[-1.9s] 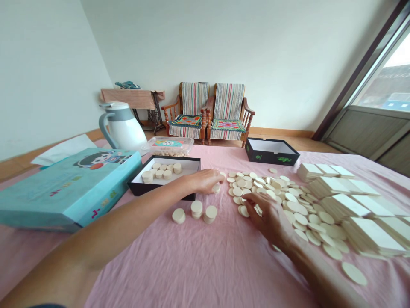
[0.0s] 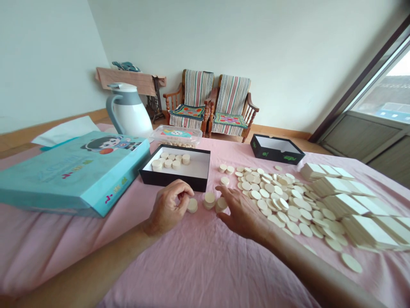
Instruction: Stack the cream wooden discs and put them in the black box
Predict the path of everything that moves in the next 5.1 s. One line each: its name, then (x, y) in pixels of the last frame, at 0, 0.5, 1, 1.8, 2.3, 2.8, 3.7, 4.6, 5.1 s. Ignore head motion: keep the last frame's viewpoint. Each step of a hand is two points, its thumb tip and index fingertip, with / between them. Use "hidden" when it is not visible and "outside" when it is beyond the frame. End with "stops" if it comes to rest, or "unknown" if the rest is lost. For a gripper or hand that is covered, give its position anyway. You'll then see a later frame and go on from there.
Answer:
stack of cream wooden discs: (221, 204) (225, 201) (216, 172) stops
stack of cream wooden discs: (209, 200) (209, 200) (209, 200) (209, 200) (209, 200) (208, 199) (213, 181) stops
left hand: (186, 195)/(192, 198) (185, 195)/(191, 199) (184, 194)/(191, 199) (188, 195)/(195, 195) (194, 202)/(206, 193) (191, 198)/(199, 189) (188, 193)/(194, 189) (191, 210)/(196, 207) (194, 213)/(199, 204)
right hand: (221, 212)/(216, 190) (227, 206)/(221, 189) (216, 175)/(213, 163) (220, 186)/(215, 181) (213, 208)/(207, 188) (210, 208)/(208, 188) (213, 186)/(213, 171) (243, 193)/(239, 189) (243, 195)/(239, 192)

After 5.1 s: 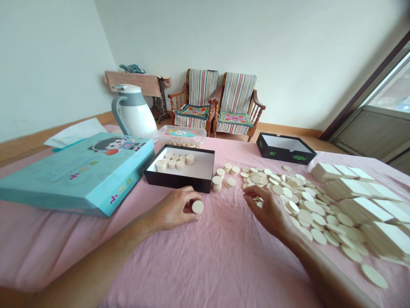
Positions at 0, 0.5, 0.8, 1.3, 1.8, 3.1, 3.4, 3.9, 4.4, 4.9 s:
stack of cream wooden discs: (197, 207) (197, 207) (198, 207) (235, 175) (219, 165) (234, 174) (234, 176) (232, 178) stops
left hand: (198, 214)/(203, 205) (197, 214)/(207, 207) (198, 212)/(203, 209) (233, 184)/(236, 178) (222, 171)/(221, 166) (234, 180)/(235, 176) (233, 183)/(233, 178) stops
right hand: (249, 197)/(245, 194) (250, 197)/(245, 195) (252, 196)/(247, 195) (253, 194)/(249, 191) (229, 183)/(232, 176) (271, 189)/(269, 181) (272, 189)/(267, 183) (270, 190)/(266, 184) (269, 191)/(265, 186) (269, 192)/(265, 187)

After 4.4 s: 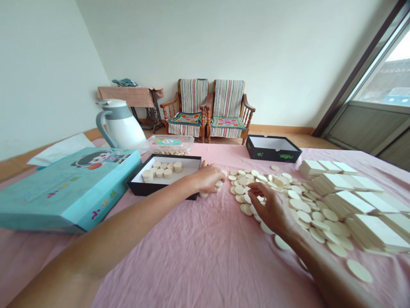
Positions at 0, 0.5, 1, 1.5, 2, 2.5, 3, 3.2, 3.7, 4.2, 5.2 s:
stack of cream wooden discs: (218, 184) (217, 184) (218, 184) (218, 183) (218, 185) (215, 183) (211, 183) (211, 182) (211, 184) (218, 183) (209, 208)
left hand: (216, 188)/(222, 186) (217, 189)/(221, 184) (217, 188)/(218, 185) (216, 186)/(221, 184) (213, 185)/(223, 188) (196, 208)/(204, 212) (186, 226)/(192, 230) (184, 227)/(192, 230) (185, 227)/(191, 231) (185, 228)/(192, 230) (185, 220)/(195, 218)
right hand: (252, 194)/(249, 189) (252, 194)/(248, 190) (252, 195)/(248, 191) (251, 195)/(247, 191) (252, 195)/(247, 191) (240, 197)/(235, 195) (213, 186)/(216, 180) (214, 185)/(214, 181) (210, 186)/(210, 175) (218, 187)/(216, 176) (209, 213)/(205, 201)

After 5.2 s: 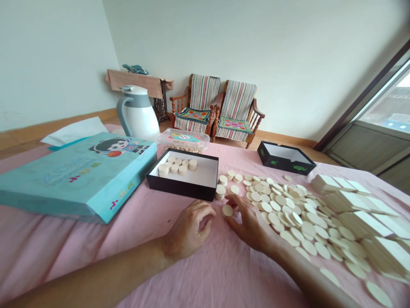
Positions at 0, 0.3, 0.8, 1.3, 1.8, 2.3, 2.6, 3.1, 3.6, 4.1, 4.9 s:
left hand: (207, 221)/(218, 220) (207, 227)/(227, 215) (210, 218)/(229, 210) (214, 211)/(229, 201) (213, 215)/(231, 209) (215, 212)/(228, 207) (216, 209)/(225, 203) (217, 214)/(222, 211) (213, 211)/(216, 209) (213, 210)/(217, 209) (214, 213)/(217, 212)
right hand: (230, 216)/(227, 204) (245, 216)/(245, 223) (244, 215)/(239, 218) (247, 211)/(242, 215) (243, 215)/(235, 217) (243, 215)/(236, 216) (243, 214)/(239, 216) (271, 187)/(264, 187) (268, 189)/(266, 194) (258, 192)/(254, 193) (261, 204)/(251, 198)

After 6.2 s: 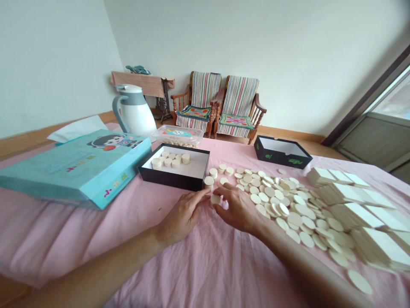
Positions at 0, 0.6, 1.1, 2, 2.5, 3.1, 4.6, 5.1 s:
left hand: (200, 207)/(214, 190) (198, 207)/(207, 190) (197, 207)/(207, 191) (196, 211)/(208, 198) (195, 211)/(208, 202) stops
right hand: (217, 204)/(216, 202) (245, 191)/(243, 188) (240, 190)/(241, 187) (235, 188)/(235, 185) (222, 181)/(223, 176) (222, 182)/(221, 173) (222, 184)/(220, 170) (220, 181)/(220, 169)

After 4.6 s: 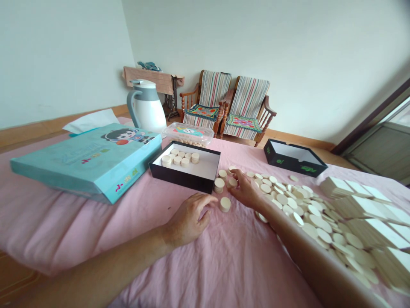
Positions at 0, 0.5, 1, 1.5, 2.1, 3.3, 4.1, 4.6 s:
cream wooden disc: hidden hidden hidden (256, 187) (246, 198) (241, 197) stops
cream wooden disc: hidden hidden hidden hidden hidden (253, 185) (239, 196) (236, 193)
left hand: (207, 212)/(220, 205) (206, 213)/(221, 205) (207, 211)/(220, 203) (209, 204)/(217, 199) (252, 244)/(247, 252) (242, 236)/(246, 244) stops
right hand: (232, 186)/(231, 172) (231, 183)/(230, 170) (266, 191)/(262, 187) (258, 189)/(250, 185) (238, 200)/(246, 196) (259, 190)/(255, 184) (240, 200)/(240, 196) (251, 188)/(246, 182)

